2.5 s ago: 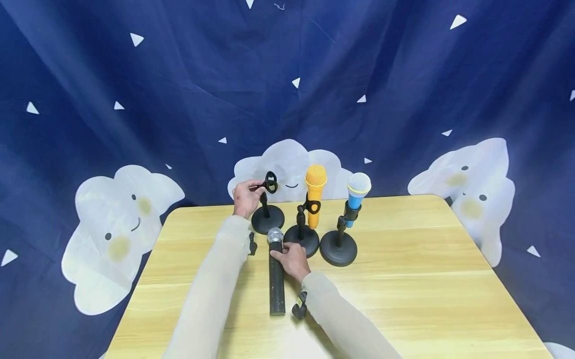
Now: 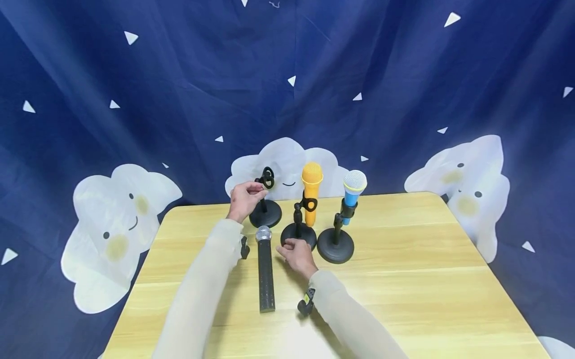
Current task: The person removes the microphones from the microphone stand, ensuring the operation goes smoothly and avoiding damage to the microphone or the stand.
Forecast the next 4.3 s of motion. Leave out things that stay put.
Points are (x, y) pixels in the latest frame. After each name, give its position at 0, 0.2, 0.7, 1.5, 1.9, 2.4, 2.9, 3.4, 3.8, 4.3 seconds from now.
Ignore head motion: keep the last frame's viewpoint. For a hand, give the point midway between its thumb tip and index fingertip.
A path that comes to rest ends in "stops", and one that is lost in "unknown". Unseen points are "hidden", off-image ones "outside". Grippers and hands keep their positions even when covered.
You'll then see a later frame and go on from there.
left hand: (263, 189) (265, 191) (267, 195) (278, 200) (282, 202) (288, 206) (291, 207) (295, 209) stops
right hand: (280, 245) (282, 243) (286, 237) (293, 233) (296, 229) (302, 223) (310, 211) (315, 203) (313, 197) (309, 192)

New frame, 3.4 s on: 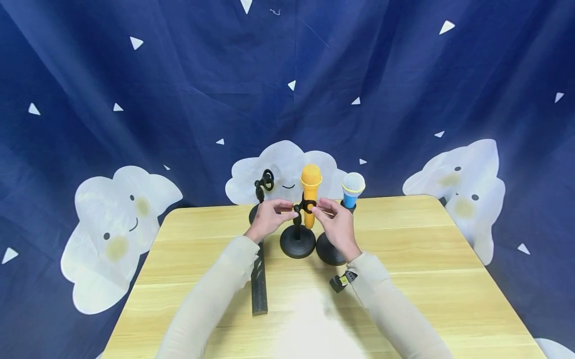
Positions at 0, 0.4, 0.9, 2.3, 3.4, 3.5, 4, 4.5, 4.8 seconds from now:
orange toy microphone: (310, 194) (310, 194) (310, 194) (310, 194) (310, 191) (310, 190) (310, 188) (310, 184) (310, 182)
right hand: (314, 204) (313, 199) (308, 194) (306, 191) (307, 187) (307, 186) (307, 184) (307, 180) (307, 178)

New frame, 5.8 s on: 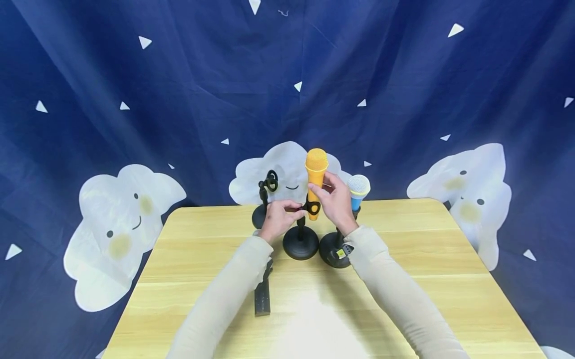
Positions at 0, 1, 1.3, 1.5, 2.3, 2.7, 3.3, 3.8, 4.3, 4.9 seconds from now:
orange toy microphone: (315, 182) (315, 179) (315, 178) (314, 177) (314, 171) (314, 167) (318, 157) (322, 152) (322, 168) (317, 196)
black microphone stand with ring clamp: (301, 225) (300, 223) (299, 222) (298, 221) (298, 218) (298, 217) (298, 217) (298, 215) (299, 213) (301, 210)
left hand: (303, 209) (302, 207) (301, 205) (300, 204) (301, 201) (300, 200) (300, 199) (300, 197) (301, 194) (302, 192)
right hand: (311, 179) (311, 174) (311, 172) (310, 172) (310, 166) (310, 162) (314, 152) (319, 148) (317, 163) (313, 193)

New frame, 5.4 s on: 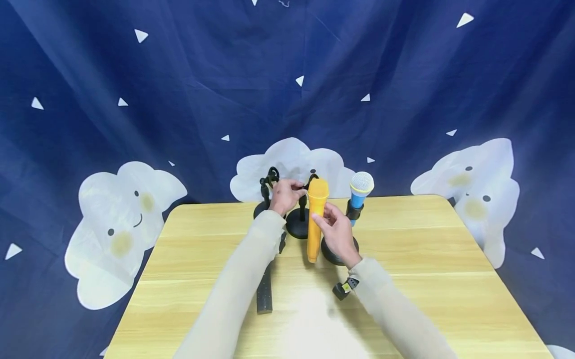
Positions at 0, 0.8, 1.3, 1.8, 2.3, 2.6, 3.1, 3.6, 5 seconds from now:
orange toy microphone: (315, 218) (313, 237) (312, 244) (309, 247) (308, 251) (306, 254) (306, 260) (307, 263) (307, 265)
right hand: (314, 210) (311, 225) (308, 230) (306, 232) (304, 236) (303, 238) (303, 245) (304, 248) (304, 250)

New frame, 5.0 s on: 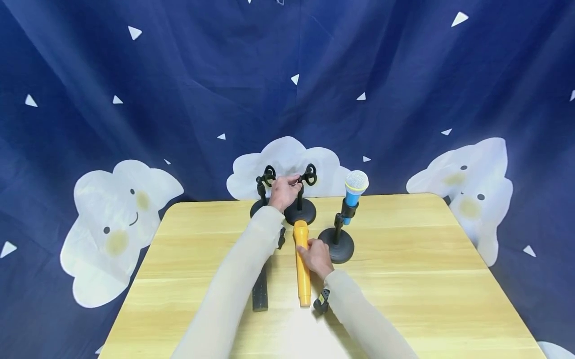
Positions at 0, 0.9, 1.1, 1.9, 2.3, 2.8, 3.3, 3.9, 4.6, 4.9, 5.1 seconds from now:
left hand: (299, 179) (299, 184) (300, 189) (307, 199) (311, 203) (314, 206) (324, 213) (334, 220) (342, 218) stops
right hand: (300, 248) (301, 247) (304, 240) (313, 231) (317, 231) (330, 225) (347, 214) (356, 207) (351, 199) stops

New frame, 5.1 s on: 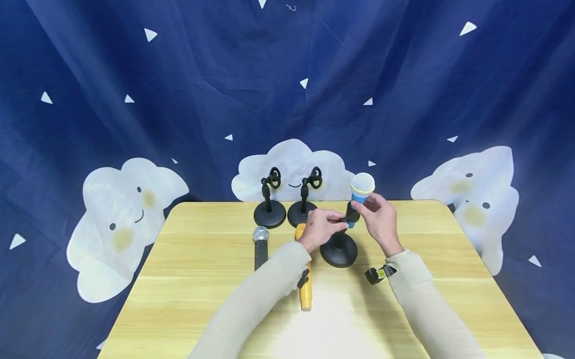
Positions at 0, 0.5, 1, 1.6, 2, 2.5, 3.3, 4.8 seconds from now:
blue toy microphone with white head: (358, 200) (358, 199) (357, 198) (357, 198) (356, 200) (357, 198) (360, 191) (366, 177)
left hand: (347, 222) (347, 221) (344, 219) (343, 217) (341, 216) (339, 215) stops
right hand: (357, 200) (357, 198) (357, 198) (356, 198) (355, 201) (356, 198) (358, 192) (365, 179)

